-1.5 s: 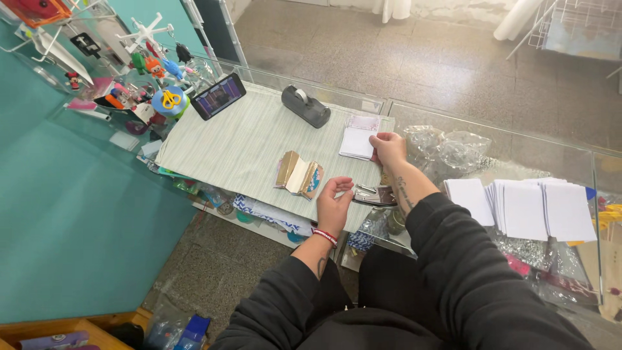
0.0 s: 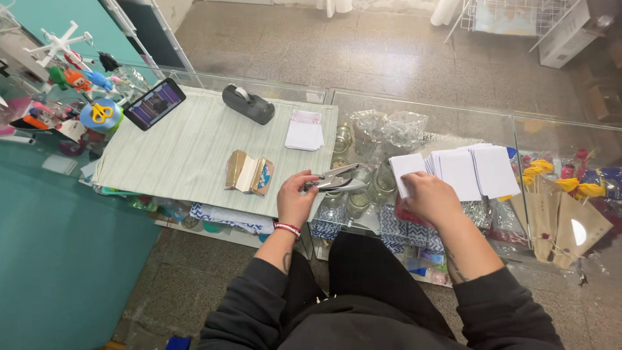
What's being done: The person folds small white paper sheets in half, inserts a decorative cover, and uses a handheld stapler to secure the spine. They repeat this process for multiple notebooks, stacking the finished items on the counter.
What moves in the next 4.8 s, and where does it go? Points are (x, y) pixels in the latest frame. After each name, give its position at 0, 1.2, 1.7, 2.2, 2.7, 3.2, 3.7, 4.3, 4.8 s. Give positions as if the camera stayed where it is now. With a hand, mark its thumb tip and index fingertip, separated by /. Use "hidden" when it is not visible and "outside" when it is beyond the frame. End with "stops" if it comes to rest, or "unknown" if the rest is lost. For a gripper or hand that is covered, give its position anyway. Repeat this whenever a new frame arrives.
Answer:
metal plier stapler: (337, 180) (335, 183) (335, 183) (347, 175) (324, 186) (323, 173) (341, 168) stops
white paper bundle: (408, 169) (409, 170) (409, 164) (326, 175) (291, 185) (299, 188) (298, 178) stops
left hand: (317, 190)/(318, 180) (318, 191)/(318, 181) (313, 190)/(314, 182) (338, 178)/(325, 166) (295, 179)/(288, 171) (307, 183)/(298, 182) (298, 184)/(286, 170) (301, 184)/(288, 170) (297, 183)/(293, 176)
right hand: (407, 203)/(403, 182) (406, 198)/(402, 182) (417, 186)/(409, 168) (345, 205)/(337, 189) (332, 198)/(327, 171) (331, 182)/(326, 163) (312, 183)/(319, 189) (316, 184)/(311, 171) (316, 182)/(317, 182)

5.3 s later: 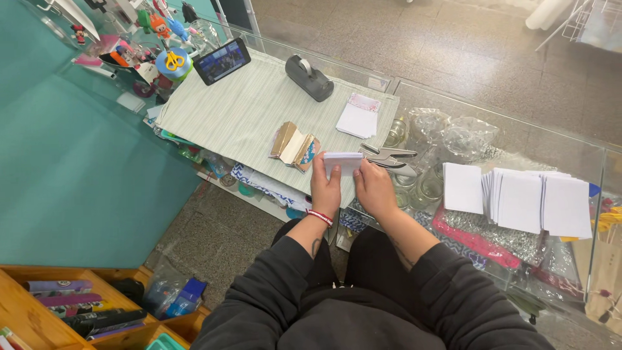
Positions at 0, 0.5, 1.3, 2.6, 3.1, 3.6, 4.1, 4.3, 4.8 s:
white paper bundle: (343, 162) (345, 162) (348, 162) (349, 168) (348, 173) (346, 174) (355, 159) stops
beige patterned cover strip: hidden hidden hidden (348, 146) (346, 150) (345, 150) (331, 149) (333, 153) (332, 158)
left hand: (336, 167)/(330, 155) (336, 169)/(332, 157) (304, 155)/(289, 129) (340, 154)/(344, 142) (342, 152)/(346, 145) (339, 154)/(340, 149) (331, 150)/(329, 147) (333, 154)/(334, 153) (333, 157)/(334, 155)
right hand: (353, 171)/(355, 172) (355, 170)/(358, 173) (362, 166)/(364, 170) (360, 168)/(362, 172) (362, 168)/(360, 167) (362, 168)/(357, 162) (367, 161)/(364, 159) (371, 159)/(368, 160) (370, 161)/(366, 166)

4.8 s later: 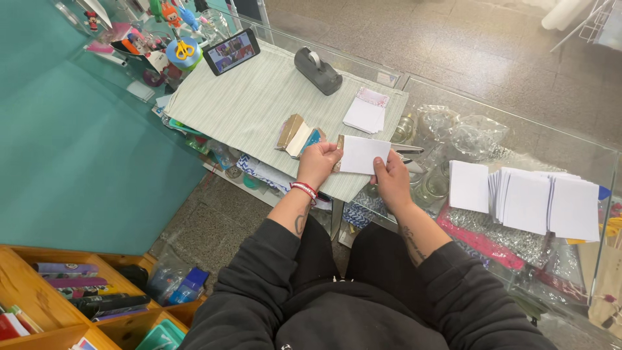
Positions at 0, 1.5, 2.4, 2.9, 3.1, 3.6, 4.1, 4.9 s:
metal plier stapler: (406, 155) (406, 155) (406, 155) (406, 155) (406, 155) (373, 159) (356, 165) (359, 164)
white paper bundle: (364, 156) (374, 163) (379, 146) (356, 139) (346, 136) (336, 131) (334, 129) (331, 130)
beige patterned cover strip: (339, 152) (349, 164) (354, 161) (363, 163) (362, 156) (354, 148) stops
left hand: (340, 151)/(341, 149) (355, 160)/(354, 161) (359, 155)/(355, 156) (358, 166)/(355, 165) (352, 160)/(350, 160) (346, 154)/(345, 155) stops
right hand: (377, 155)/(373, 160) (367, 173)/(375, 143) (358, 173)/(363, 172) (372, 161)/(372, 157) (373, 168)/(388, 144) (374, 167)/(398, 148) (360, 171)/(373, 164) (359, 172)/(374, 171)

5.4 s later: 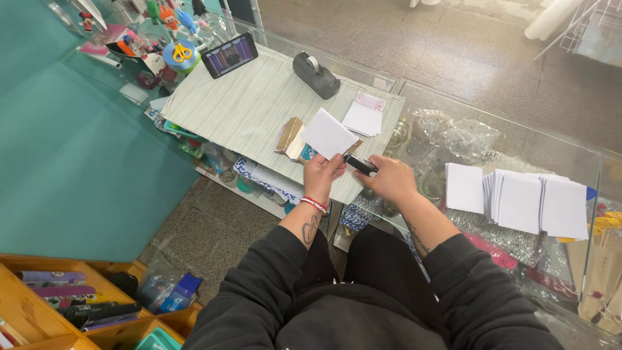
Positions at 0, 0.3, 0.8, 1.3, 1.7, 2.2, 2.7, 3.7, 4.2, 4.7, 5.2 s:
metal plier stapler: (362, 165) (366, 167) (369, 170) (374, 170) (378, 170) stops
white paper bundle: (328, 134) (327, 133) (342, 135) (355, 170) (359, 167) (365, 113) stops
beige patterned cover strip: (353, 148) (348, 148) (353, 161) (337, 181) (339, 164) (374, 93) (371, 94) stops
left hand: (340, 156)/(339, 155) (338, 152)/(336, 153) (341, 153)/(341, 151) (344, 165)/(345, 157) (329, 149)/(336, 144) (338, 162)/(334, 145) (339, 163)/(338, 146) (353, 172)/(358, 169) stops
right hand: (356, 177)/(371, 173) (363, 183)/(379, 163) (365, 181)/(381, 160) (363, 163)/(360, 139) (363, 161)/(359, 156) (376, 117)/(384, 113) (373, 118)/(386, 113) (462, 188)/(455, 161) (460, 185)/(456, 163) (461, 183)/(458, 166) (464, 167)/(457, 166)

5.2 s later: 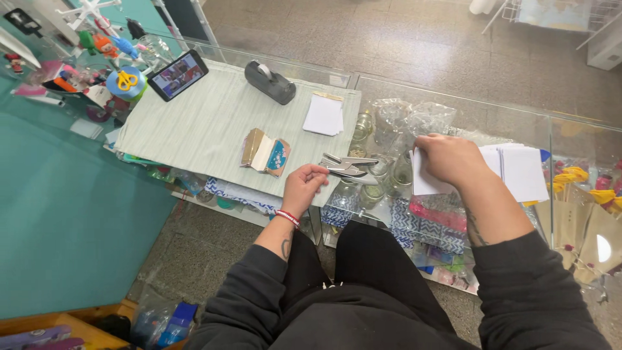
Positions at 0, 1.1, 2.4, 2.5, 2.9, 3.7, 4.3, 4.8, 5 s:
white paper bundle: (424, 175) (331, 175) (314, 167) (318, 167) (320, 166) (319, 166) (320, 167) (321, 156) (312, 160)
loose white paper sheets: hidden hidden (323, 171) (343, 162) (422, 163) (421, 172) stops
left hand: (324, 177)/(329, 171) (337, 180)/(339, 174) (328, 170)/(328, 166) (321, 168)/(325, 165) (323, 168)/(327, 165) (323, 168)/(328, 165) (324, 169)/(327, 166) (322, 164)/(315, 162) (304, 172)/(296, 158)
right hand: (426, 152)/(420, 153) (340, 166)/(338, 153) (351, 159)/(354, 160) (368, 153)/(371, 154) (439, 155)/(449, 147) (394, 169)/(395, 154) (354, 167)/(352, 147) (329, 158)/(326, 163) (319, 161)/(322, 164)

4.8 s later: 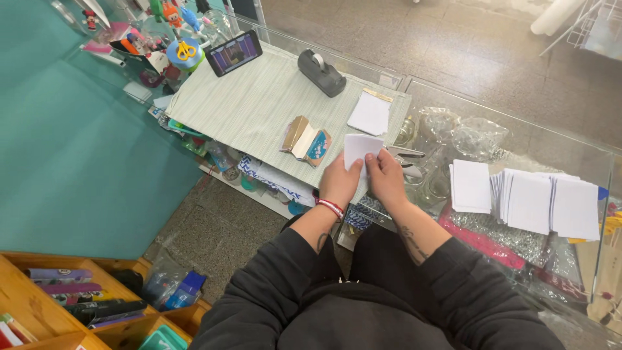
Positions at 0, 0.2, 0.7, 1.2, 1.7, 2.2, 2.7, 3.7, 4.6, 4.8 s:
white paper bundle: (362, 152) (352, 154) (350, 158) (350, 158) (350, 158) (350, 160) (353, 169) (354, 171) (378, 154) (388, 160)
blue patterned cover strip: (319, 146) (319, 146) (319, 142) (320, 142) (324, 130) (337, 130) (359, 153) (357, 153) (355, 153) (364, 159)
left hand: (362, 160)/(354, 157) (343, 164)/(337, 150) (319, 152)/(311, 141) (319, 147)/(311, 147) (317, 132)/(313, 135) (330, 124)/(330, 127) (352, 152)/(352, 146) (352, 155)/(351, 149) (361, 148)/(361, 154) (371, 152)/(373, 155)
right hand: (370, 155)/(366, 160) (361, 156)/(361, 160) (363, 163)/(362, 166) (362, 162)/(363, 167) (364, 163)/(364, 168) (364, 162)/(367, 169) (366, 161)/(366, 165) (368, 162)/(369, 167) (344, 189)/(368, 150) (347, 181)/(368, 141)

